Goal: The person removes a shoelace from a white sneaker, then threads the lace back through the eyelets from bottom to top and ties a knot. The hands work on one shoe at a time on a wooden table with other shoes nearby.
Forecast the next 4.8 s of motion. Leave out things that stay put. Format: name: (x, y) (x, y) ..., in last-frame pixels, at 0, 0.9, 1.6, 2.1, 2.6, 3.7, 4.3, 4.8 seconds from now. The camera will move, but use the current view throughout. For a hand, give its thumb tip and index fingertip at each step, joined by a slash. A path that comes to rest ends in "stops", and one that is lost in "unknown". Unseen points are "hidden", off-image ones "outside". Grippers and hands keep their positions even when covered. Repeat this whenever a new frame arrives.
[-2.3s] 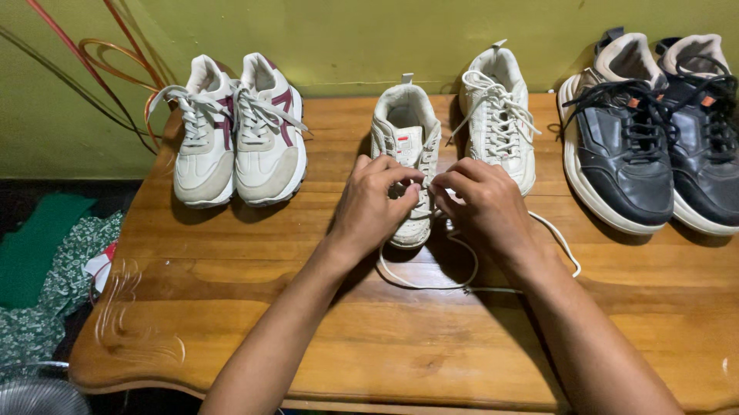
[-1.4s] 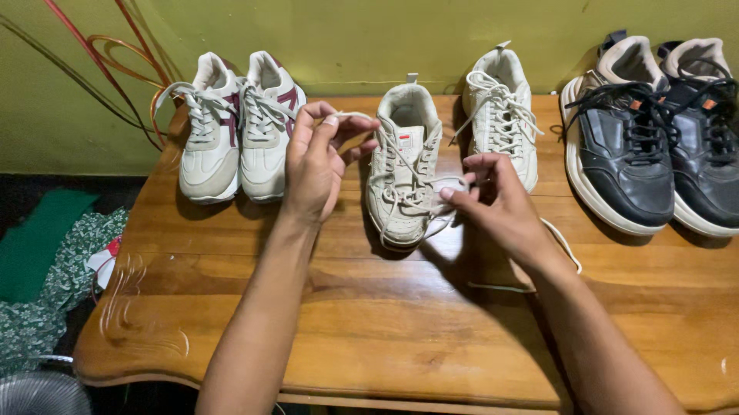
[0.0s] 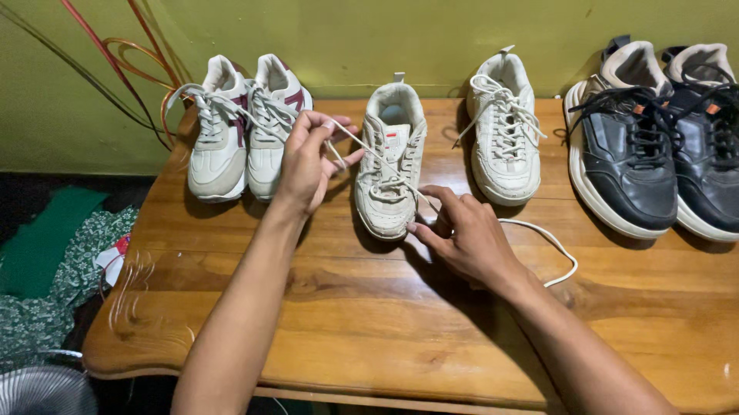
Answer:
left hand: (333, 126)/(335, 125) (341, 137)/(346, 144) (411, 206)/(413, 145) (346, 169)/(368, 163) (349, 194)/(355, 210) (385, 203)/(387, 206) (385, 188)/(384, 177) (386, 187)/(381, 186)
right hand: (414, 228)/(423, 193) (525, 161)/(523, 146) (430, 189)/(447, 176) (415, 257)/(420, 232) (434, 163)/(427, 155) (405, 203)/(387, 188) (399, 179)/(406, 179) (408, 194)/(401, 173)

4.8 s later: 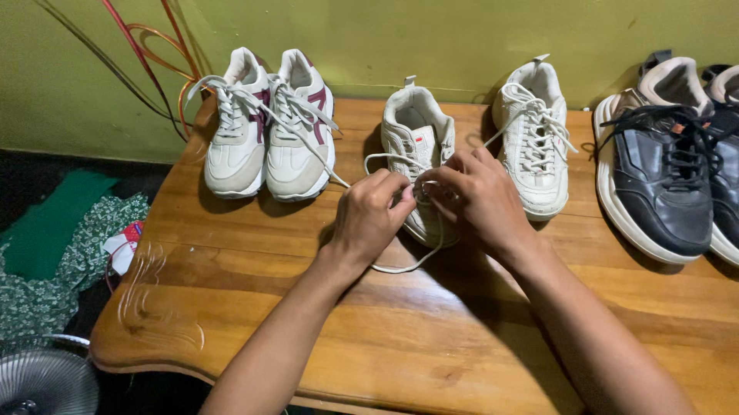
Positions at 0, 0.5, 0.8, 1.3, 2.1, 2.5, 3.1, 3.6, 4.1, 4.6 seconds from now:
off-white sneaker with red tongue label: (420, 165) (421, 165) (421, 165) (420, 166) (421, 167) (424, 166) (423, 166) (430, 162) stops
off-white shoelace: (418, 193) (417, 191) (417, 189) (416, 189) (438, 183) (443, 180) (443, 177) (445, 179) (443, 182) (424, 181)
left hand: (411, 191)/(406, 189) (412, 193)/(405, 193) (410, 196)/(407, 193) (413, 194)/(409, 188) (431, 218)/(414, 177) (433, 242)/(414, 174) (436, 249)/(417, 175) (416, 178)/(422, 149) (423, 163)/(421, 151) (379, 164)/(389, 142)
right hand: (433, 199)/(428, 177) (431, 194)/(422, 178) (428, 195)/(425, 179) (425, 194)/(425, 177) (632, 110)/(630, 115) (542, 161)/(543, 133) (627, 93)/(622, 98) (530, 194)/(536, 188) (462, 194)/(471, 186) (434, 200)/(432, 176)

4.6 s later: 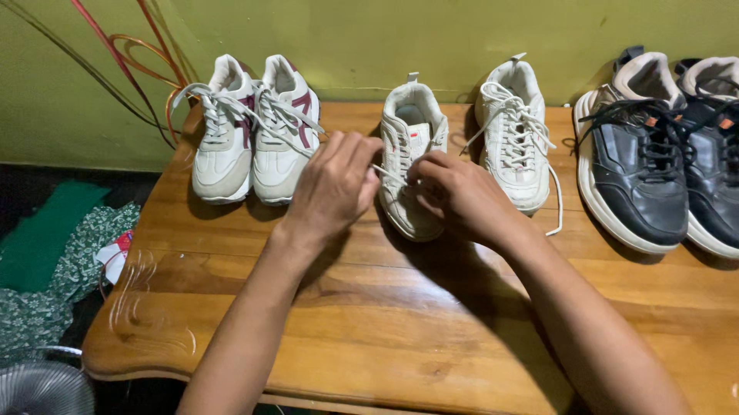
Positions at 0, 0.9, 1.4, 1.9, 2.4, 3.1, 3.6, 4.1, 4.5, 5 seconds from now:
off-white shoelace: (406, 180) (415, 177) (398, 191) (405, 186) (405, 182) (409, 180) (407, 180) (407, 179) (422, 173) (432, 170)
left hand: (362, 165)/(371, 143) (371, 195)/(359, 220) (387, 146)/(398, 144) (395, 172)/(400, 180) (398, 174)/(397, 163) (395, 169)/(392, 166) (398, 171)/(396, 164) (401, 170)/(397, 165) (402, 179)/(404, 150) (421, 215)/(403, 153)
right hand: (417, 198)/(414, 175) (453, 113)/(434, 120) (395, 181)/(397, 176) (412, 184)/(410, 171) (409, 163)/(421, 171) (422, 176)/(418, 163) (415, 174)/(413, 159) (411, 173)/(413, 161) (478, 127)/(485, 126) (605, 103)/(601, 92)

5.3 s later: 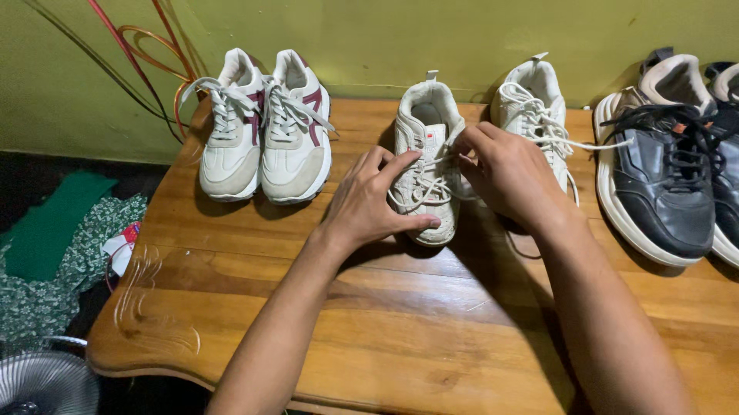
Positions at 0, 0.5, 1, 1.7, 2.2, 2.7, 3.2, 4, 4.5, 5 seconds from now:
off-white shoelace: (439, 176) (446, 169) (451, 183) (442, 192) (447, 201) (456, 201) (452, 197) (448, 211) (449, 210) (448, 202)
left hand: (434, 224)/(417, 153) (433, 227)/(424, 152) (442, 222)/(437, 164) (436, 215)/(423, 213) (453, 220)/(463, 210) (462, 239)/(461, 217) (456, 227)/(449, 177) (455, 225)/(438, 229) (449, 232)/(448, 211) (450, 200)/(442, 199)
right hand: (464, 169)/(461, 149) (588, 92)/(596, 86) (470, 224)/(476, 209) (604, 153)/(605, 153) (454, 237)/(477, 225) (500, 197)/(471, 196) (494, 210)/(485, 219) (467, 232)/(457, 229) (468, 224)/(462, 224) (463, 210)/(464, 203)

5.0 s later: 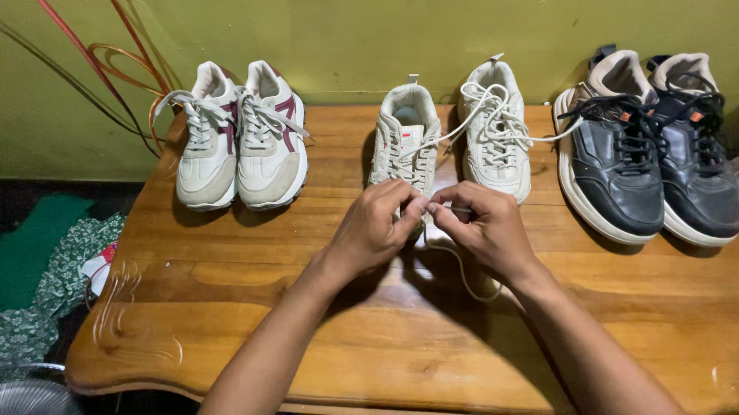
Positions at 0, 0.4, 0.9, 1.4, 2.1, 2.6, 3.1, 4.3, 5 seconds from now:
off-white sneaker with red tongue label: (404, 160) (407, 160) (409, 161) (410, 163) (407, 163) (407, 162) (402, 166) (381, 162) (376, 159)
off-white shoelace: (421, 202) (423, 179) (425, 177) (425, 176) (426, 175) (414, 177) (400, 177) (389, 167) (403, 185)
left hand: (422, 199)/(415, 199) (416, 176)/(418, 161) (420, 172)/(422, 159) (426, 169)/(423, 161) (423, 167)/(419, 161) (369, 138)/(369, 142) (374, 171)/(362, 152) (385, 187)/(367, 145) (404, 197)/(398, 188)
right hand: (437, 208)/(438, 201) (438, 171)/(443, 165) (434, 172)/(441, 166) (435, 171)/(439, 166) (435, 171)/(437, 164) (434, 173)/(438, 152) (428, 182)/(458, 136) (423, 160)/(428, 121) (523, 91)/(515, 86)

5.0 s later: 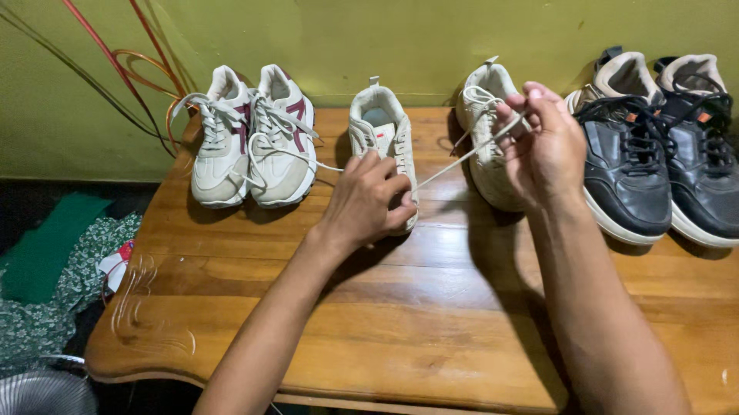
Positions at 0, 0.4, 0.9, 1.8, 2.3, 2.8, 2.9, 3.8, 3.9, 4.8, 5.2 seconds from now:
off-white shoelace: (410, 184) (420, 185) (425, 199) (403, 195) (399, 185) (407, 168) (408, 169) (405, 165) (405, 164) (380, 167) (366, 153)
left hand: (411, 196)/(404, 188) (437, 163)/(447, 177) (452, 231)/(441, 229) (409, 217)/(409, 207) (399, 188)/(395, 196) (403, 167)/(395, 147) (402, 169)/(396, 150) (407, 159)/(402, 150) (406, 157)/(402, 149) (322, 107)/(332, 114) (225, 56)/(232, 59)
right hand: (530, 94)/(522, 89) (434, 191)/(451, 188) (474, 162)/(450, 170) (427, 220)/(433, 224) (411, 196)/(408, 196) (423, 155)/(424, 150) (420, 155)/(421, 149) (412, 155)/(415, 148) (413, 155)/(415, 148) (401, 177)/(424, 139) (382, 209)/(394, 134)

